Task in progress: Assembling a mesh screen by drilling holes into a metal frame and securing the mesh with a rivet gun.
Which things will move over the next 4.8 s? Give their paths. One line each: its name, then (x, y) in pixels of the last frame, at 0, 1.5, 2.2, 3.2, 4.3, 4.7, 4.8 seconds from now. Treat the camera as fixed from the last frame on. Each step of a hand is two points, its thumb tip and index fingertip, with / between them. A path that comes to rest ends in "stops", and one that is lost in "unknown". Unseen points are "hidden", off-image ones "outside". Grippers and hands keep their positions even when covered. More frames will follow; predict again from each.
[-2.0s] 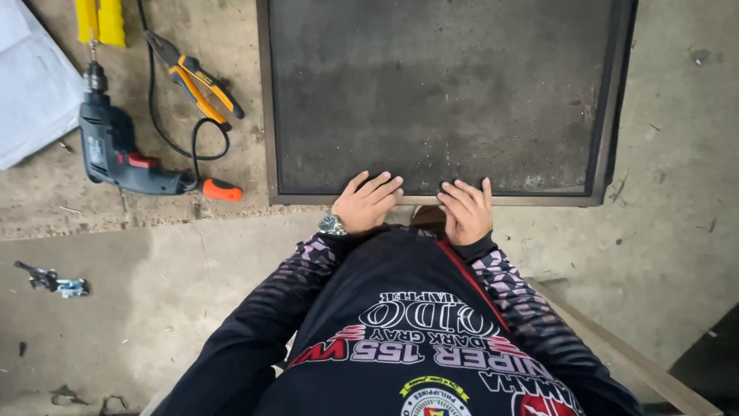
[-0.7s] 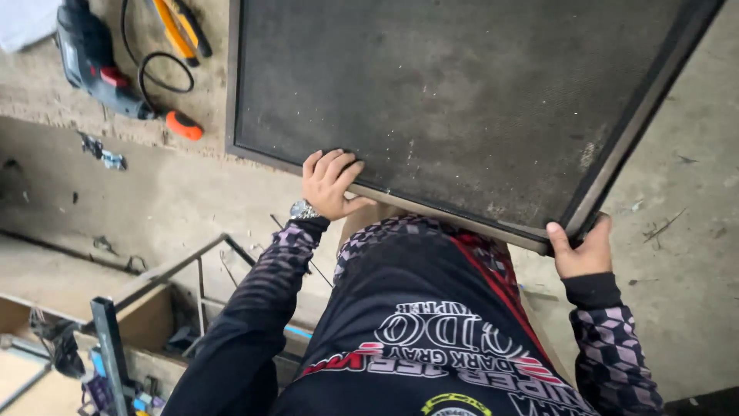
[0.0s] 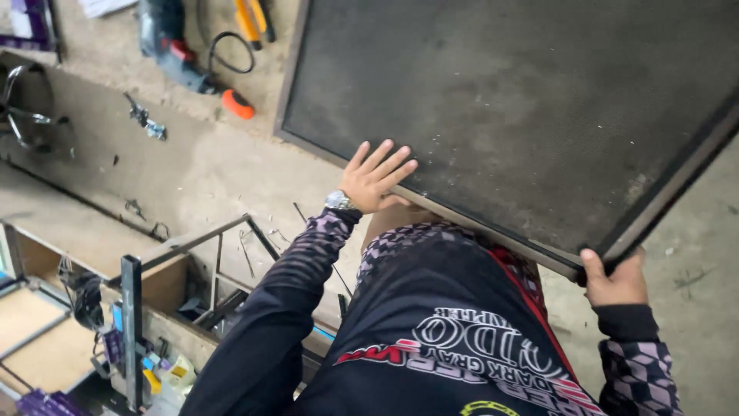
metal-framed black mesh screen: (508, 92) (481, 66) (470, 52) (471, 81) (452, 92) (463, 98) (465, 99)
left hand: (408, 205)/(415, 162) (300, 146)/(289, 132) (294, 133)/(273, 80) (290, 116)/(293, 87) (370, 198)/(419, 156) (400, 197)/(436, 176) (401, 199)/(433, 178)
right hand: (589, 252)/(622, 246) (618, 255)/(650, 266) (626, 254)/(630, 250) (579, 256)/(574, 252) (586, 255)/(567, 245) (593, 252)/(574, 245) (598, 254)/(574, 257)

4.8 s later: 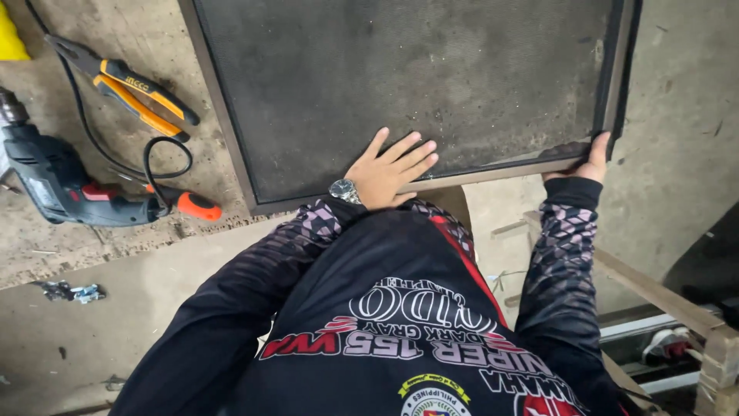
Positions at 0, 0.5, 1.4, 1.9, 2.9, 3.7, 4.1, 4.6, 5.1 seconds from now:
metal-framed black mesh screen: (416, 69) (419, 80) (418, 78) (417, 81) (405, 77) (393, 45) (387, 14) outside outside
left hand: (415, 192)/(437, 156) (417, 181)/(421, 178) (414, 176)/(415, 175) (408, 171)/(403, 182) (415, 187)/(421, 170) (419, 175)/(422, 175) (414, 174)/(418, 173) (409, 179)/(408, 179) (416, 192)/(413, 181)
right hand: (607, 127)/(586, 143) (596, 132)/(584, 140) (596, 134)/(585, 146) (596, 133)/(590, 146) (475, 207)/(481, 215) (481, 185)/(483, 195) (518, 172)/(502, 183) (567, 141)/(547, 144) (547, 130)/(531, 131)

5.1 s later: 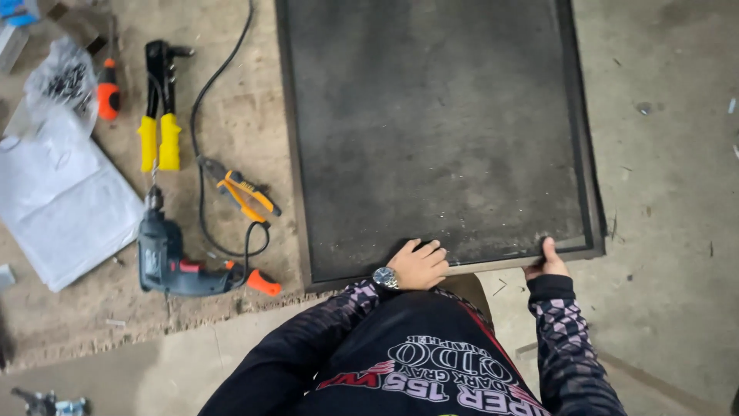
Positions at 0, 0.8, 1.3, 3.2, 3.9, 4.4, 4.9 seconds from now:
metal-framed black mesh screen: (439, 104) (436, 94) (473, 102) outside outside outside (560, 86)
small metal rivet: hidden hidden hidden hidden hidden (578, 226) (608, 227)
left hand: (449, 275)/(446, 266) (441, 266)/(444, 255) (458, 273)/(453, 243) outside outside (661, 241)/(702, 203) (515, 287)/(519, 263)
right hand: (549, 231)/(536, 234) (535, 234)/(527, 237) (561, 229)/(552, 238) unknown

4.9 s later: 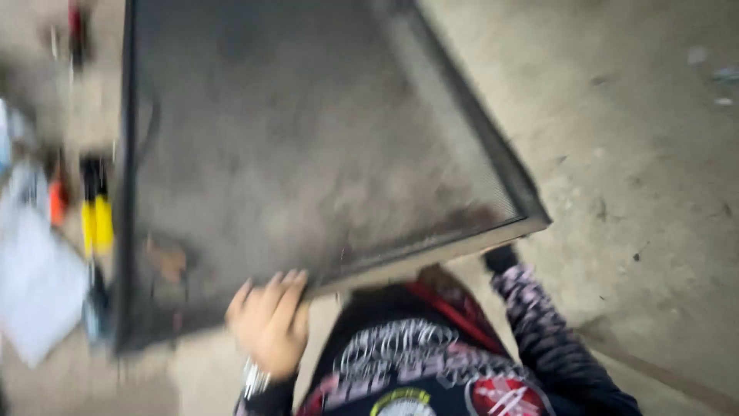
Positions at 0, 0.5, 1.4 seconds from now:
metal-framed black mesh screen: (294, 133) (328, 188) (295, 166)
small metal rivet: (490, 223) (525, 219) (294, 257)
left hand: (304, 299)/(304, 278) (344, 295)/(334, 283) (345, 291)/(346, 289)
right hand: (484, 225)/(483, 222) (535, 217)/(532, 217) (294, 254)/(293, 254)

